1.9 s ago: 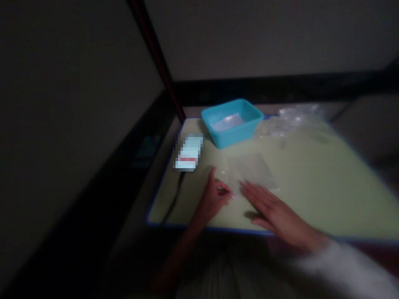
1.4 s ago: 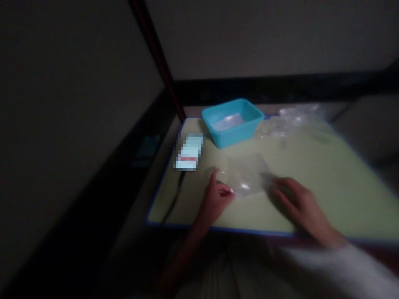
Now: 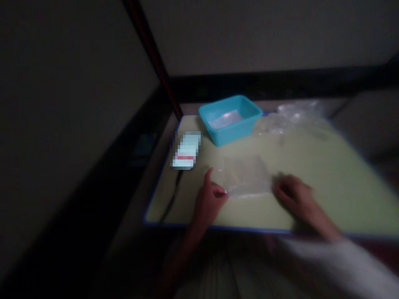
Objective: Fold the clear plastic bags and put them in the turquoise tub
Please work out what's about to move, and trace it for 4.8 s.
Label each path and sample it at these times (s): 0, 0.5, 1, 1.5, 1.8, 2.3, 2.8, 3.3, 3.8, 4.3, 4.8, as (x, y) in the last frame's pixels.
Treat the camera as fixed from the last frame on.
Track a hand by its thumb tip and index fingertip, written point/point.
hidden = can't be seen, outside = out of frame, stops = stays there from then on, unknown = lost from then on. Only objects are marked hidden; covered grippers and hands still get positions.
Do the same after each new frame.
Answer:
clear plastic glove-shaped bag: (243, 176) (244, 178) (245, 174) (246, 172) (246, 166) (246, 164) (246, 196) stops
left hand: (226, 195)/(213, 169) (224, 198)/(211, 170) (223, 177)/(219, 161) (225, 172)/(221, 154) (226, 171)/(221, 155) (223, 162)/(220, 156) (225, 169)/(226, 168) (222, 180)/(228, 181) (220, 183)/(227, 181) (235, 188)/(248, 182) (242, 200)/(259, 186)

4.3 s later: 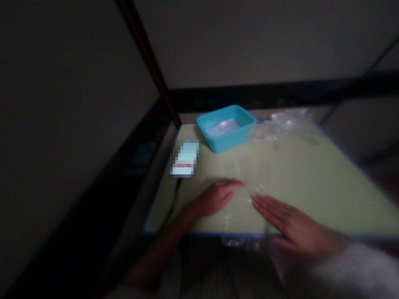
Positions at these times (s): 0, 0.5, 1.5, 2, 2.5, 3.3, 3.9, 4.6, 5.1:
clear plastic glove-shaped bag: (245, 201) (245, 203) (244, 201) (244, 190) (248, 177) (245, 175) stops
left hand: (233, 194)/(246, 188) (242, 206)/(257, 192) (219, 187)/(229, 189) (216, 191)/(230, 191) (227, 196)/(230, 193) (226, 184)/(229, 183) (226, 183)/(223, 169) (224, 184)/(220, 167) (223, 183)/(219, 166)
right hand: (271, 242)/(255, 208) (271, 237)/(254, 217) (272, 236)/(253, 216) (275, 221)/(253, 207) (267, 170)/(256, 183) (258, 175)/(249, 170) (272, 178)/(275, 161) (265, 181)/(267, 167) (264, 180)/(267, 169)

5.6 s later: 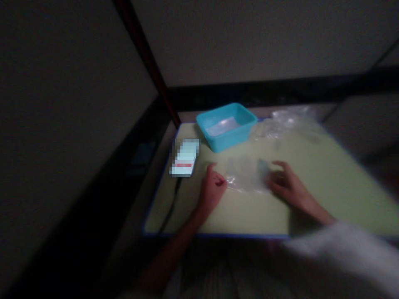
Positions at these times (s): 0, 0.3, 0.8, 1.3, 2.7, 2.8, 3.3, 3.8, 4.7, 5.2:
clear plastic glove-shaped bag: (246, 174) (245, 173) (246, 175) (248, 174) (249, 174) (249, 173) (253, 192) (245, 190) stops
left hand: (225, 183)/(219, 165) (222, 183)/(217, 164) (221, 186)/(222, 169) (249, 202)/(250, 178) (227, 192)/(235, 184) (226, 187)/(233, 187) (220, 174)/(221, 182) (241, 163)/(238, 166) (216, 180)/(219, 179) (228, 196)/(235, 192)
right hand: (267, 182)/(272, 167) (267, 182)/(272, 166) (273, 184)/(269, 171) (260, 218)/(257, 187) (275, 195)/(268, 190) (275, 194)/(269, 192) (292, 192)/(291, 200) (269, 193)/(276, 202) (260, 198)/(252, 168) (267, 210)/(258, 179)

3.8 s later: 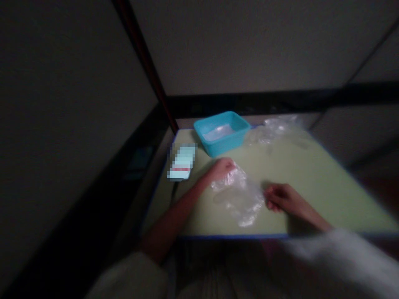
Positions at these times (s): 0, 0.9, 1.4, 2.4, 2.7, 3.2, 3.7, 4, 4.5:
clear plastic glove-shaped bag: (240, 194) (240, 193) (243, 193) (242, 192) (242, 192) (242, 192) (242, 186) (240, 178) (240, 178)
left hand: (237, 167)/(233, 170) (212, 184)/(215, 183) (223, 199)/(231, 195) (225, 199)/(232, 195) (225, 199)/(233, 196) (222, 195)/(229, 192) (218, 190)/(222, 184) (216, 187)/(220, 177) (221, 191)/(219, 172)
right hand: (263, 195)/(269, 204) (255, 200)/(247, 172) (261, 212)/(252, 182) (281, 211)/(265, 209) (279, 212)/(266, 211) (271, 195)/(258, 194) (264, 184)/(262, 186) (258, 175)/(260, 171) (257, 175)/(260, 171)

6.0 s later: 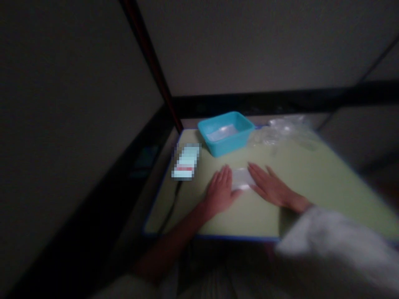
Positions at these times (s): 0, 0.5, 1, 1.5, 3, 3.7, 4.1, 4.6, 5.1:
clear plastic glove-shaped bag: (244, 179) (243, 180) (243, 190) (244, 190) (246, 184) (240, 182) (240, 183) (243, 186) (243, 186)
left hand: (241, 191)/(232, 172) (230, 193)/(226, 172) (226, 187)/(228, 174) (243, 206)/(240, 185) (235, 192)/(237, 197) (237, 185)/(233, 175) (232, 184)/(232, 172) (245, 194)/(245, 177) (246, 201)/(243, 179)
right hand: (252, 186)/(248, 167) (262, 171)/(255, 166) (268, 204)/(262, 203) (266, 207)/(259, 206) (255, 188)/(254, 185) (245, 196)/(240, 176) (241, 200)/(236, 177) (242, 202)/(240, 175) (242, 204)/(240, 177)

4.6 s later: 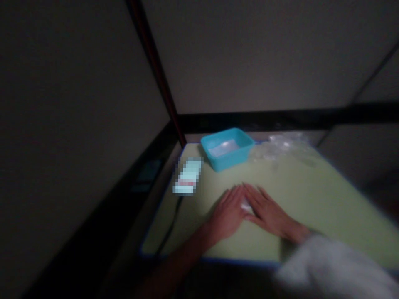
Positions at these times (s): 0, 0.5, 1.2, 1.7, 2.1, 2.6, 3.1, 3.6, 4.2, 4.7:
clear plastic glove-shaped bag: (245, 202) (245, 202) (246, 199) (248, 196) (246, 192) (250, 189) (252, 196) (278, 188) (270, 171) (257, 178)
turquoise plastic tub: (228, 149) (228, 149) (228, 149) (228, 149) (228, 149) (228, 149) (228, 149) (239, 158) (257, 179) (266, 185)
left hand: (247, 211)/(247, 192) (249, 218)/(245, 195) (243, 217)/(242, 188) (238, 193)/(234, 195) (236, 192)/(234, 195) (208, 155)/(208, 162) (213, 154)/(209, 159) (214, 171)/(211, 174) (232, 191)/(228, 196) (240, 196)/(235, 202)
right hand: (244, 219)/(241, 190) (245, 222)/(242, 192) (252, 207)/(248, 210) (254, 189)/(259, 195) (250, 192)/(255, 192) (254, 187)/(258, 189) (256, 190)/(261, 196) (281, 183)/(284, 187) (281, 168)/(282, 169) (256, 177)/(262, 170)

